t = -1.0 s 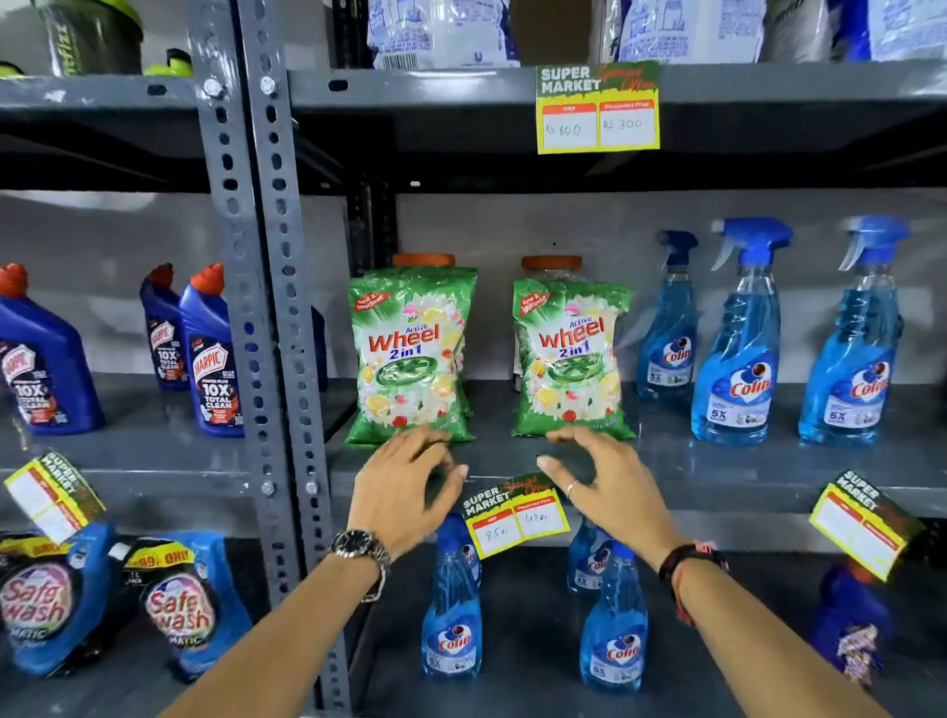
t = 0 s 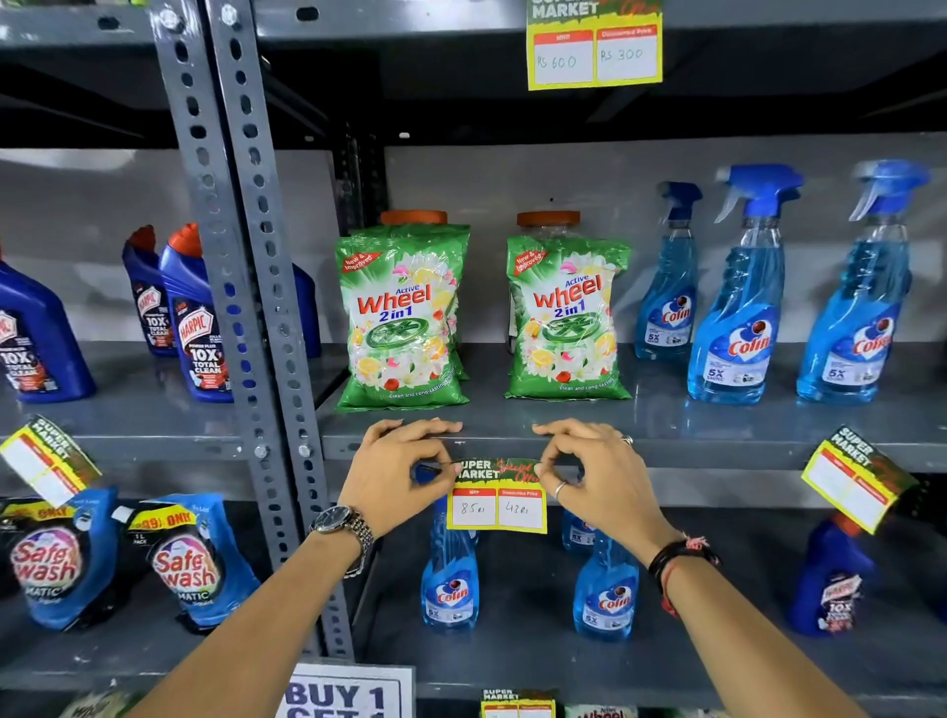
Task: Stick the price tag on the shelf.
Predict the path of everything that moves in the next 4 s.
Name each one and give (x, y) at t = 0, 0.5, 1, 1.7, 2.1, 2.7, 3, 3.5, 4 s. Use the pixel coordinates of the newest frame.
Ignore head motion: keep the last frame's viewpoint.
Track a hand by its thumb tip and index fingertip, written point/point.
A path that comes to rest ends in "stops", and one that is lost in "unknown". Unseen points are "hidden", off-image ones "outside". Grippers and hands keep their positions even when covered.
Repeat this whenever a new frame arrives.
yellow supermarket price tag: (497, 496) (493, 474) (492, 472) (523, 480) stops
yellow supermarket price tag: (855, 478) (855, 478) (855, 478) (855, 478) (855, 478) (861, 482) (872, 467) (891, 493) (891, 482)
left hand: (457, 469)/(444, 477) (451, 454)/(437, 461) (472, 439)/(426, 449) (532, 431)/(543, 422) (858, 450)/(832, 420) (857, 434)/(844, 424) (849, 424)/(833, 431) (854, 466)/(836, 468) (852, 451)/(836, 455)
right hand: (541, 467)/(548, 474) (539, 450)/(544, 458) (508, 439)/(538, 423) (806, 406)/(784, 391) (945, 475)/outside (926, 484)/(924, 482) (946, 473)/(936, 456) outside/(942, 463) (943, 463)/(934, 457)

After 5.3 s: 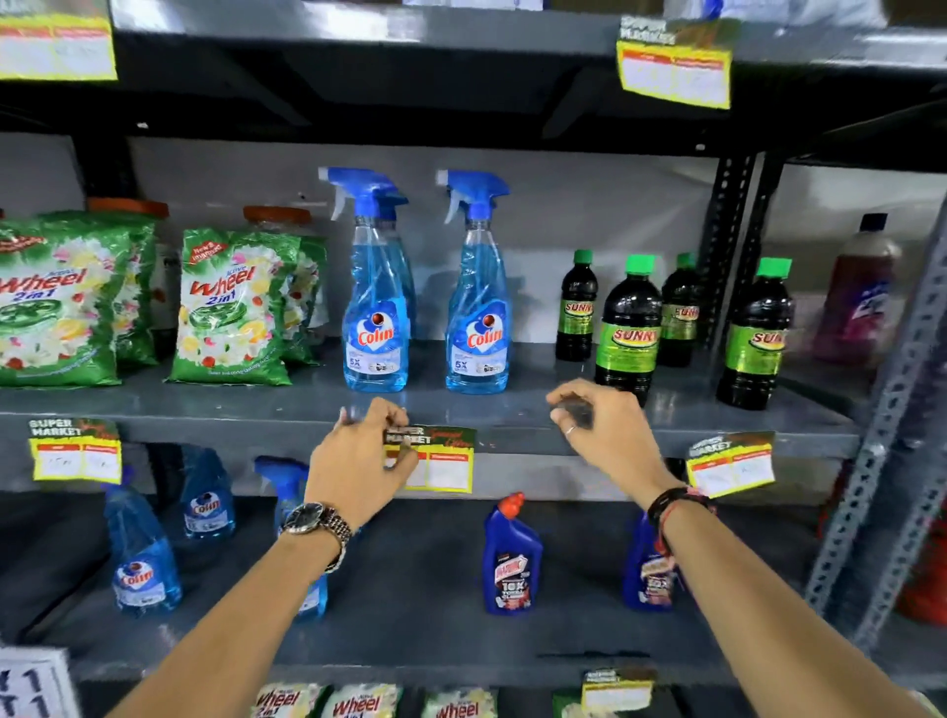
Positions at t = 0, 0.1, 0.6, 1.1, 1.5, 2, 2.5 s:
yellow supermarket price tag: (729, 463) (729, 463) (710, 463) (705, 462) (698, 488) (696, 464) (699, 460)
left hand: (408, 448)/(400, 424) (455, 453)/(449, 427) (697, 454)/(678, 448) (700, 430)/(695, 436) (704, 461)/(697, 464) (704, 433)/(701, 440) (705, 430)/(685, 436)
right hand: (558, 416)/(548, 403) (629, 411)/(622, 392) (768, 432)/(766, 424) (772, 429)/(770, 431) (764, 465)/(765, 464) (767, 441)/(764, 444) (761, 436)/(776, 422)

